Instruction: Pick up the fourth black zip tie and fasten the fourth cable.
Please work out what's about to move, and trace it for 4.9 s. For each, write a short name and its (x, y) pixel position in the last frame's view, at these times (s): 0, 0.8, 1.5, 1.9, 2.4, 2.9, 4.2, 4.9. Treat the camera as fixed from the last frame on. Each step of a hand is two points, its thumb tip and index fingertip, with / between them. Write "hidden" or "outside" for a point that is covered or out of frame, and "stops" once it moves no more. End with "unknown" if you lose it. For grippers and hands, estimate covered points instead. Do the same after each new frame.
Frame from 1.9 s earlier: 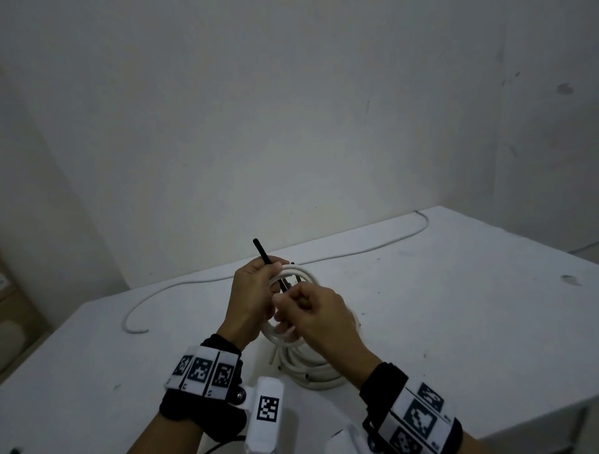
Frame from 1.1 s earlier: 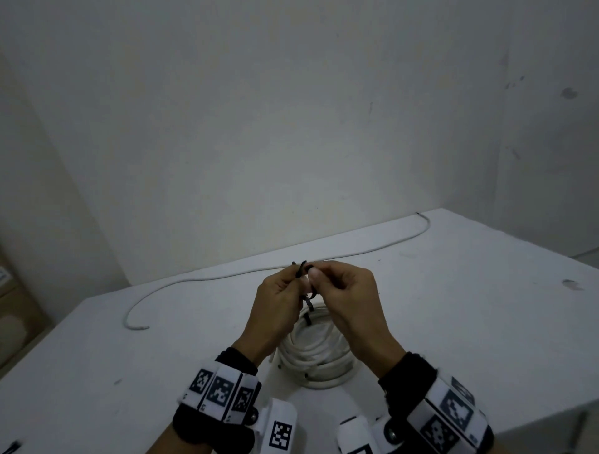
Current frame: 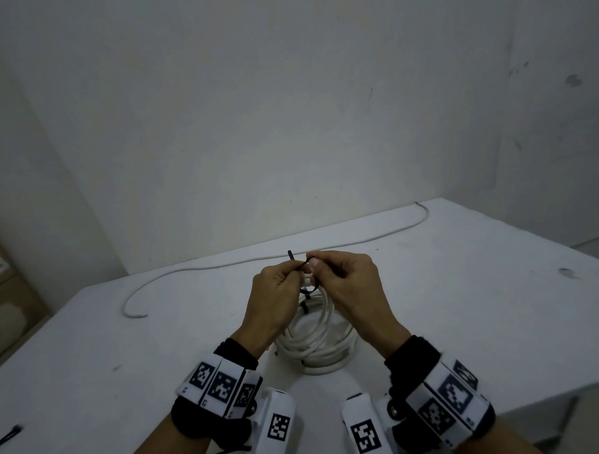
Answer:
white cable coil: (309, 316) (314, 323) (310, 319) (312, 317) (321, 320) (315, 294) (338, 314) (327, 303)
black zip tie: (304, 267) (301, 267) (306, 270) (307, 269) (306, 256) (321, 259) (333, 246) (325, 255)
left hand: (297, 268)/(318, 270) (309, 273)/(325, 292) (304, 266)/(324, 281) (306, 265)/(327, 264) (310, 253)/(328, 261) (315, 250)/(330, 264) (331, 263)/(313, 270) (329, 244)/(326, 273)
right hand: (313, 260)/(304, 252) (310, 252)/(306, 250) (317, 262)/(303, 259) (321, 258)/(309, 257) (316, 250)/(310, 246) (310, 230)/(314, 236) (323, 198)/(343, 212) (314, 199)/(321, 198)

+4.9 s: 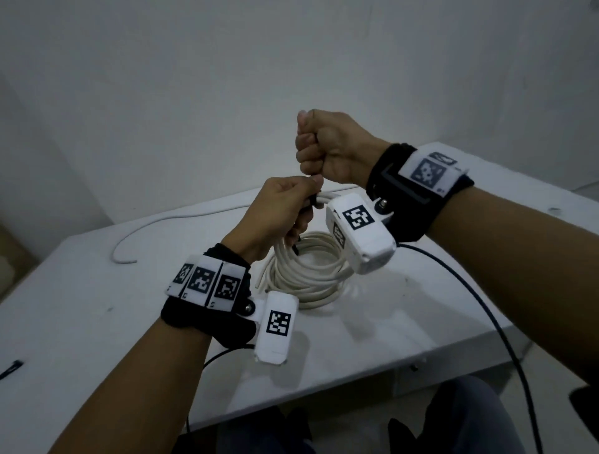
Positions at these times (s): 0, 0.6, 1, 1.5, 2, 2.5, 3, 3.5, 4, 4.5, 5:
white cable coil: (316, 239) (305, 229) (309, 254) (307, 258) (294, 261) stops
black zip tie: (315, 192) (272, 177) (284, 212) (281, 215) (278, 209) stops
long white cable: (241, 207) (241, 207) (241, 207) (241, 207) (241, 207) (260, 160) (240, 71) outside hidden hidden hidden
left hand: (319, 178)/(315, 208) (287, 185)/(293, 208) (292, 236)/(287, 232) (285, 232)/(283, 227) (244, 211)/(247, 211) (249, 197)/(251, 199) (263, 156)/(249, 127) (204, 68)/(214, 100) (171, 80)/(180, 106) (201, 130)/(225, 144) (188, 153)/(196, 169)
right hand: (303, 130)/(311, 126) (308, 202)/(312, 198) (323, 230)/(319, 224) (315, 238)/(323, 225) (327, 189)/(325, 189) (337, 197)/(345, 190) (301, 120)/(300, 123) (309, 132)/(316, 136) (363, 146)/(369, 155) (265, 155)/(260, 165) (215, 217)/(243, 243)

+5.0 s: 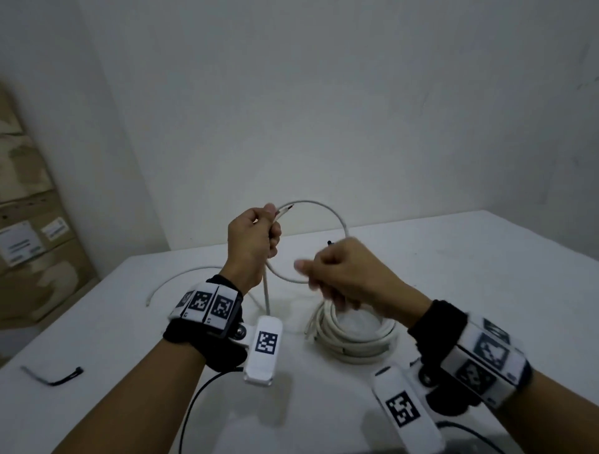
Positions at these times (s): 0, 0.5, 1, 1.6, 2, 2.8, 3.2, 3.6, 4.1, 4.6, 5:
long white cable: (298, 243) (315, 254) (302, 258) (292, 264) (288, 272) (275, 273) (279, 262) (277, 257) (222, 220) (234, 259) (249, 258)
left hand: (270, 203)/(275, 217) (287, 222)/(291, 237) (276, 243)/(284, 250) (281, 249)/(286, 237) (273, 239)/(283, 242) (250, 243)/(254, 246) (255, 245)/(267, 241) (251, 230)/(261, 235) (190, 209)/(187, 211) (196, 246)/(197, 249) (225, 234)/(226, 242)
right hand: (294, 263)/(315, 289) (299, 228)/(296, 231) (319, 235)/(314, 231) (297, 231)/(292, 232) (291, 223)/(290, 228) (282, 244)/(293, 242) (292, 226)/(300, 233) (280, 228)/(296, 232) (278, 251)/(257, 260) (271, 212)/(264, 217) (267, 226)/(252, 225)

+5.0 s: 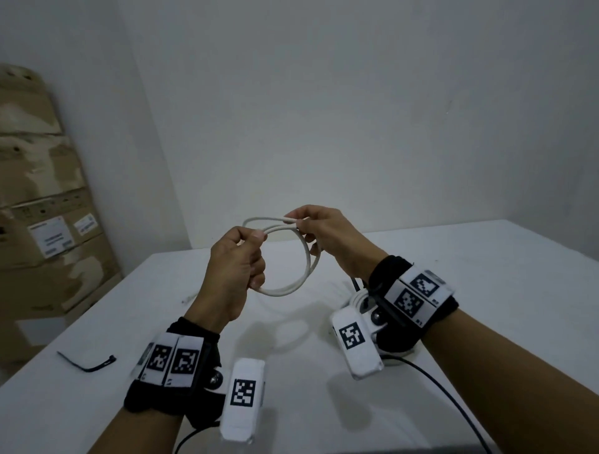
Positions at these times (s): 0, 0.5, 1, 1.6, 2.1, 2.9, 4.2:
long white cable: (282, 256) (296, 244) (321, 231) (319, 205) (286, 188) (291, 272) (308, 299)
left hand: (260, 232)/(261, 240) (273, 213)/(266, 198) (293, 203)/(292, 206) (294, 178)/(310, 189) (256, 165)/(275, 172) (263, 244)/(278, 254) (296, 256)/(304, 265)
right hand: (300, 226)/(286, 224) (303, 205)/(295, 209) (317, 188)/(304, 192) (320, 171)/(315, 153) (334, 233)/(300, 226) (305, 222)/(296, 229) (294, 247)/(303, 253)

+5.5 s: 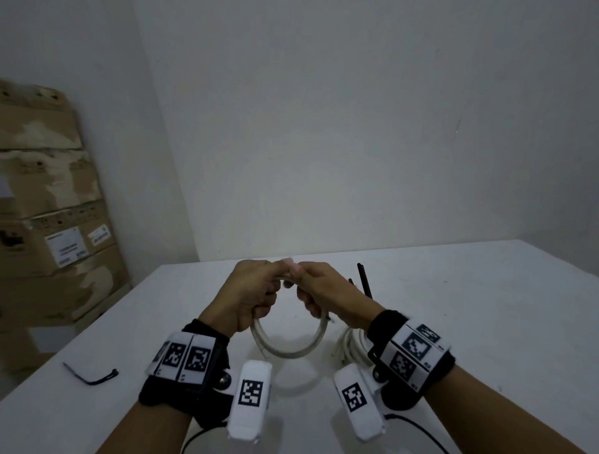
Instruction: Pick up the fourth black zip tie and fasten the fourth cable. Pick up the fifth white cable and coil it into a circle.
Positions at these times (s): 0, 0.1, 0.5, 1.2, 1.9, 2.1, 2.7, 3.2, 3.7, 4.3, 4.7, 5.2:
long white cable: (290, 316) (291, 311) (256, 316) (49, 376) (95, 341) (96, 343) (161, 317) (261, 303) (270, 323) (279, 328) stops
black zip tie: (92, 383) (92, 383) (92, 383) (92, 383) (92, 383) (169, 398) (211, 308) (267, 279) (264, 281) (283, 289) (285, 290) (288, 292)
left hand: (291, 257)/(284, 276) (281, 246)/(283, 270) (252, 262)/(254, 283) (46, 313)/(22, 336) (86, 285)/(68, 304) (87, 284)/(76, 302) (140, 271)/(136, 278) (249, 259)/(243, 275) (262, 277)/(267, 275) (273, 288)/(279, 280) (271, 290)/(280, 284) (275, 288)/(285, 279)
right hand: (289, 260)/(288, 286) (296, 258)/(293, 282) (271, 260)/(260, 287) (104, 377)/(99, 365) (181, 351)/(165, 348) (163, 369)/(146, 363) (222, 335)/(226, 342) (271, 299)/(270, 310) (273, 297)/(264, 304) (294, 276)/(286, 286) (295, 280)/(288, 290) (296, 282)/(289, 292)

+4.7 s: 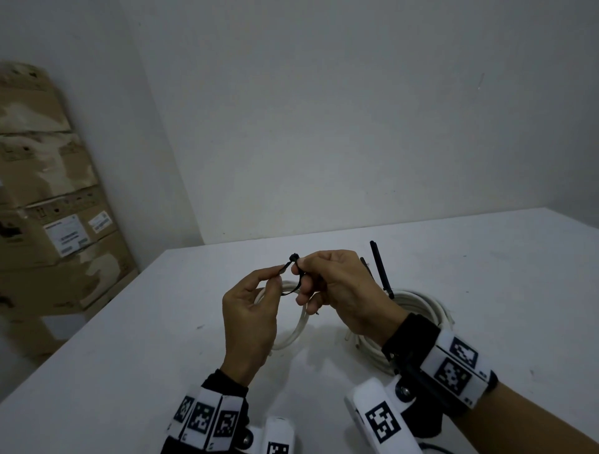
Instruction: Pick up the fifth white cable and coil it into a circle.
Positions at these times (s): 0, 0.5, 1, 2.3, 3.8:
long white cable: (284, 315) (284, 313) (288, 312) (329, 342) (407, 304)
black zip tie: (292, 274) (295, 276) (301, 276) (320, 265) (406, 255)
left hand: (276, 275)/(286, 268) (281, 272)/(290, 262) (287, 272)/(295, 263) (320, 286)/(324, 295) (376, 290)/(365, 277)
right hand: (301, 263)/(294, 274) (303, 265)/(296, 277) (310, 265)/(303, 276) (320, 221)/(319, 230) (426, 284)/(428, 285)

